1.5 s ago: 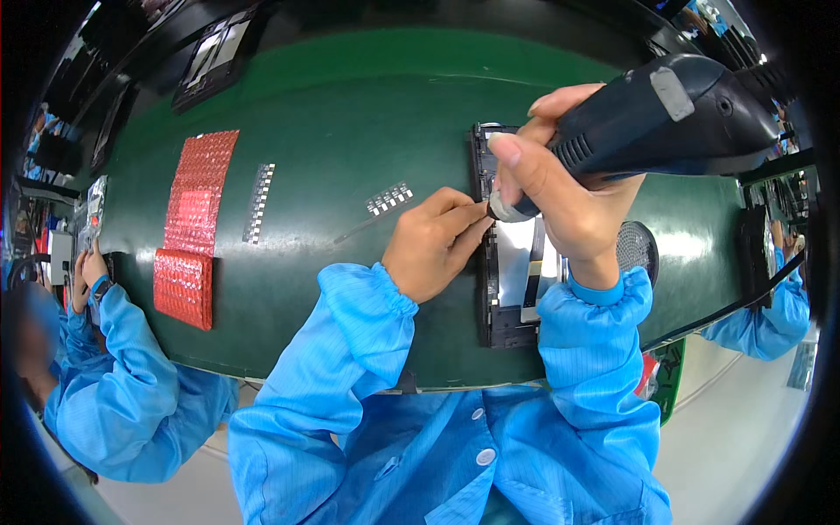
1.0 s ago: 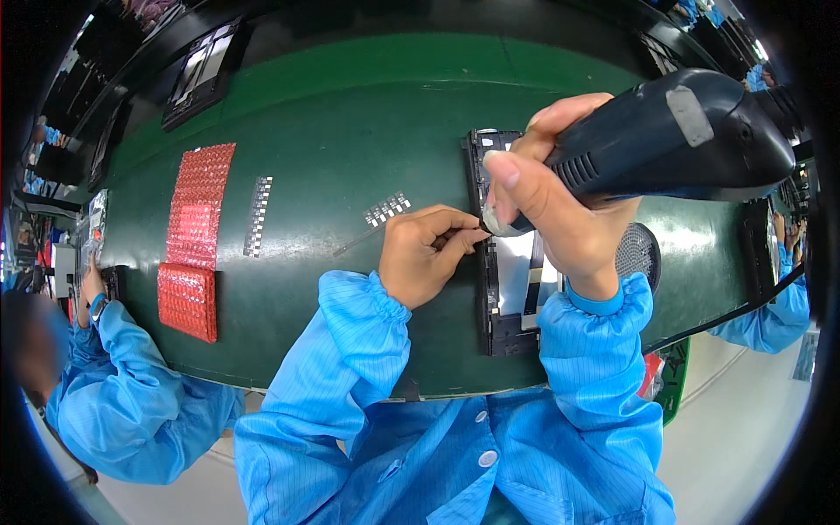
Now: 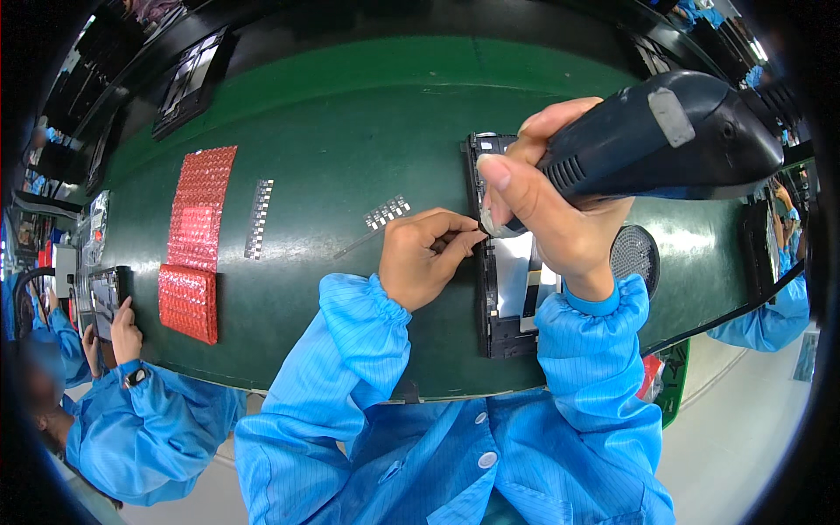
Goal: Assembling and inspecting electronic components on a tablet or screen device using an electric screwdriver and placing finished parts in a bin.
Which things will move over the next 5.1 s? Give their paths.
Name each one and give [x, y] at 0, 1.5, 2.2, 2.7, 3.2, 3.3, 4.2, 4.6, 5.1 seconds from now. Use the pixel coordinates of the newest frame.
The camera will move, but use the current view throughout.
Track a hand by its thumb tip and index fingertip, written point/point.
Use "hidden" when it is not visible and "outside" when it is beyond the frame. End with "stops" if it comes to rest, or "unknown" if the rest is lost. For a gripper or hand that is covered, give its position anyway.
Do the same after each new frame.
black electric screwdriver: [637, 147] [587, 91] [619, 124] [623, 132] [619, 128] [616, 129] [683, 241] [680, 239] [682, 258]
open tablet assembly: [516, 259] [516, 259] [516, 259] [516, 259] [516, 259] [516, 259] [444, 24] [406, 19] [406, 19]
clear strip of small metal parts: [385, 214] [385, 214] [385, 214] [385, 214] [385, 214] [385, 214] [381, 212] [380, 211] [378, 233]
right hand: [484, 166]/[527, 120] [464, 122]/[484, 105] [482, 141]/[515, 94] [485, 143]/[522, 98] [479, 147]/[517, 100] [479, 144]/[514, 103] [611, 216]/[646, 198] [608, 218]/[644, 196] [625, 238]/[659, 217]

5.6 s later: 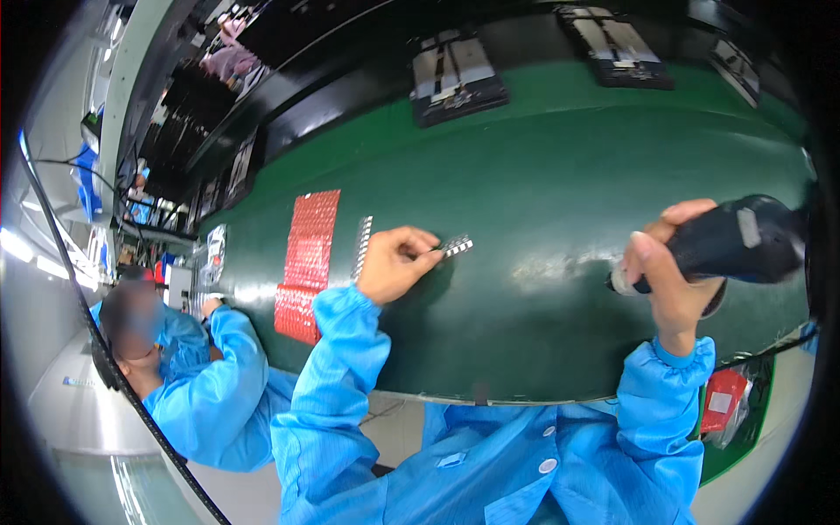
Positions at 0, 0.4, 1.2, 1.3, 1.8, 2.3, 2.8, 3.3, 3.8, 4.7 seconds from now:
black electric screwdriver: [715, 245] [691, 223] [620, 226] [620, 208] [759, 185] [764, 219] [641, 147] [653, 148] [605, 130] [587, 130]
open tablet assembly: [610, 46] [610, 46] [605, 44] [595, 35] [585, 180] [583, 264] stops
left hand: [437, 255]/[429, 252] [464, 194]/[474, 187] [570, 77]/[573, 39] [551, 65]/[561, 38] [528, 265]/[559, 225] [515, 292]/[534, 277] [499, 234]/[496, 221] [522, 236]/[520, 232] [534, 230]/[531, 227] [532, 231]/[529, 231]
right hand: [639, 235]/[674, 206] [612, 233]/[639, 205] [611, 249]/[625, 190] [611, 237]/[625, 202] [703, 184]/[713, 183] [693, 201]/[715, 178] [550, 175]/[570, 150] [557, 169]/[577, 147] [513, 168]/[532, 139] [495, 179]/[509, 152]

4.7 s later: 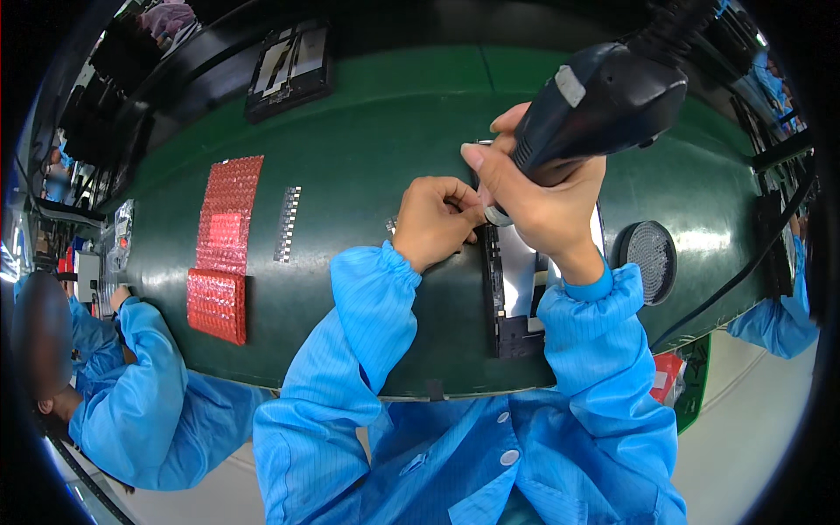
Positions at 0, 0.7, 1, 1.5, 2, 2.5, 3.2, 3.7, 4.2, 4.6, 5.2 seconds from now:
black electric screwdriver: [588, 115] [694, 150] [748, 237] [740, 241] [725, 224] [752, 235] [578, 94] [579, 96] [579, 104] [717, 195] [653, 204]
open tablet assembly: [535, 256] [535, 256] [535, 256] [535, 256] [535, 256] [535, 256] [535, 256] [535, 256] [535, 256] [538, 232] [416, 33]
clear strip of small metal parts: [391, 227] [393, 223] [391, 229] [391, 233] [395, 228] hidden hidden [390, 209] stops
left hand: [482, 213]/[480, 213] [385, 239]/[370, 215] [383, 239]/[370, 223] [379, 241]/[368, 240] [377, 228]/[365, 227] [406, 211]/[397, 200] [427, 204]/[434, 201] [428, 214]/[443, 205] [451, 234]/[459, 218] [530, 337]/[543, 304] [402, 83]/[404, 68]
right hand: [474, 151]/[495, 124] [592, 166]/[621, 110] [707, 212]/[716, 206] [690, 220]/[703, 213] [680, 217]/[691, 212] [693, 212]/[714, 187] [482, 118]/[499, 96] [486, 123]/[505, 93] [473, 142]/[495, 110] [659, 159]/[683, 137] [600, 208]/[617, 182]

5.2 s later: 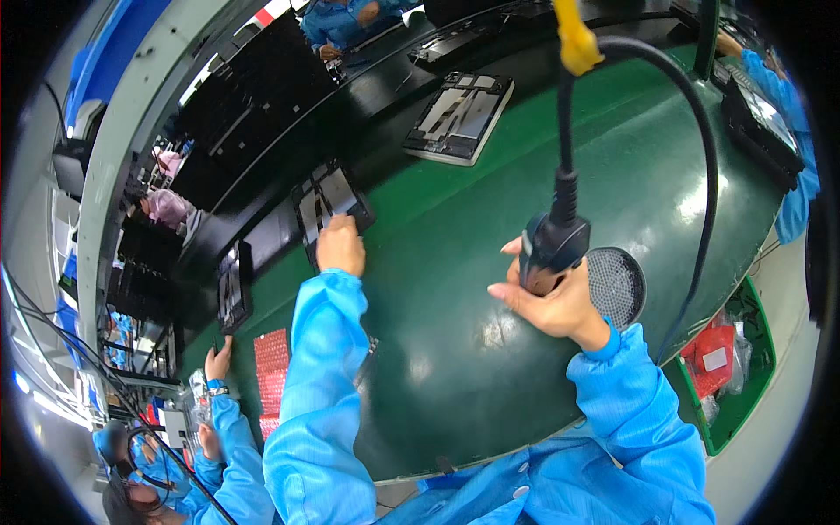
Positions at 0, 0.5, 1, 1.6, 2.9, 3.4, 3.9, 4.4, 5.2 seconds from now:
black electric screwdriver: [551, 252] [486, 296] [489, 276] [503, 231] [651, 170] [658, 168] [639, 166] [635, 204] [427, 223]
open tablet assembly: [331, 210] [240, 289] stops
open tablet assembly: [458, 118] [479, 106] [505, 85] [481, 211] [505, 308] [503, 305] [495, 319] stops
left hand: [356, 237]/[352, 224] [401, 164]/[415, 139] [442, 132]/[439, 109] [420, 309]/[422, 280] [531, 412]/[521, 382] [519, 405]/[511, 380] [439, 358]/[442, 344] [426, 316]/[425, 311] [449, 301]/[447, 299]
right hand: [494, 292]/[505, 257] [481, 324]/[482, 271] [482, 304]/[492, 255] [487, 287]/[505, 234] [594, 198]/[608, 177] [603, 192]/[618, 174] [590, 196]/[606, 178] [577, 219]/[590, 180] [385, 273]/[390, 246]

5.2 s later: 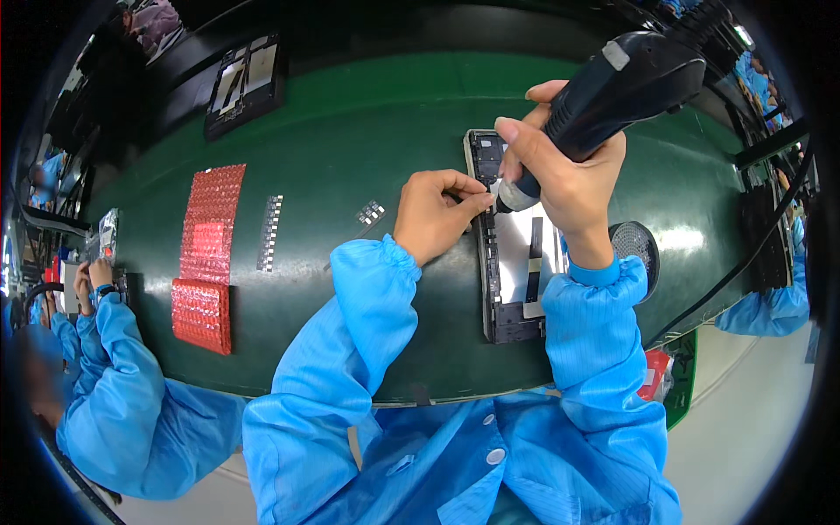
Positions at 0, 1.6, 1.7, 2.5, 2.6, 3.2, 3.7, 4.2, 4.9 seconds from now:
black electric screwdriver: [604, 102] hidden [592, 95] [579, 102] [586, 107] [698, 171] [725, 204] [708, 189] [712, 185]
clear strip of small metal parts: [369, 214] [369, 214] [369, 214] [369, 214] [369, 214] [373, 224] [376, 232] [384, 234] [399, 233]
left hand: [486, 199]/[480, 196] [485, 197]/[481, 199] [483, 200]/[479, 200] [481, 198]/[475, 194] [482, 196]/[475, 193] [406, 215]/[391, 198] [372, 239]/[361, 231] [373, 242]/[363, 237] [483, 279]/[481, 273]

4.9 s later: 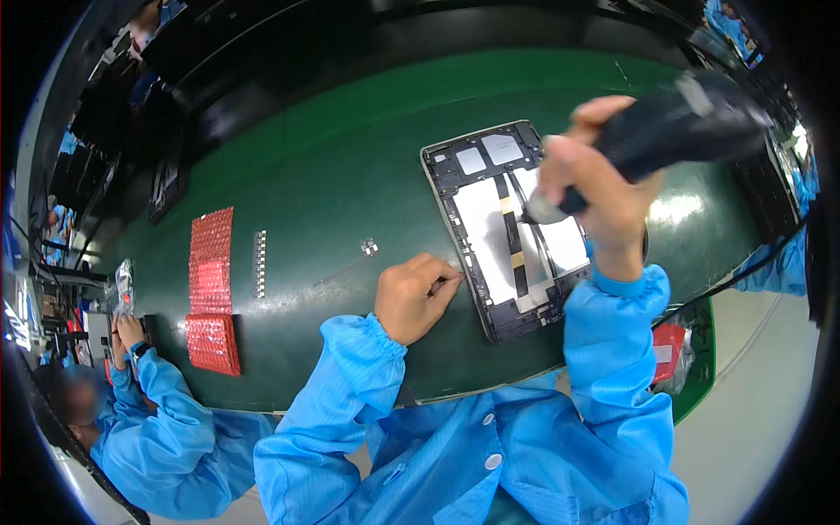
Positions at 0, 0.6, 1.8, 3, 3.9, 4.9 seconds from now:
black electric screwdriver: [650, 135] [498, 89] [582, 165] [726, 173] [684, 124] [674, 137]
open tablet assembly: [509, 230] [509, 230] [509, 230] [382, 70] [392, 71] [392, 71]
round perforated screw tray: [608, 238] [608, 238] [608, 238] [608, 238] [590, 255] [577, 186]
left hand: [456, 281]/[452, 276] [463, 281]/[465, 275] [428, 264]/[442, 246] [415, 142]/[385, 101] [585, 289]/[611, 192] [583, 221]/[585, 135]
right hand: [553, 142]/[575, 111] [418, 133]/[433, 112] [513, 209]/[527, 108] [700, 158]/[739, 162] [664, 127]/[690, 122] [645, 138]/[666, 131]

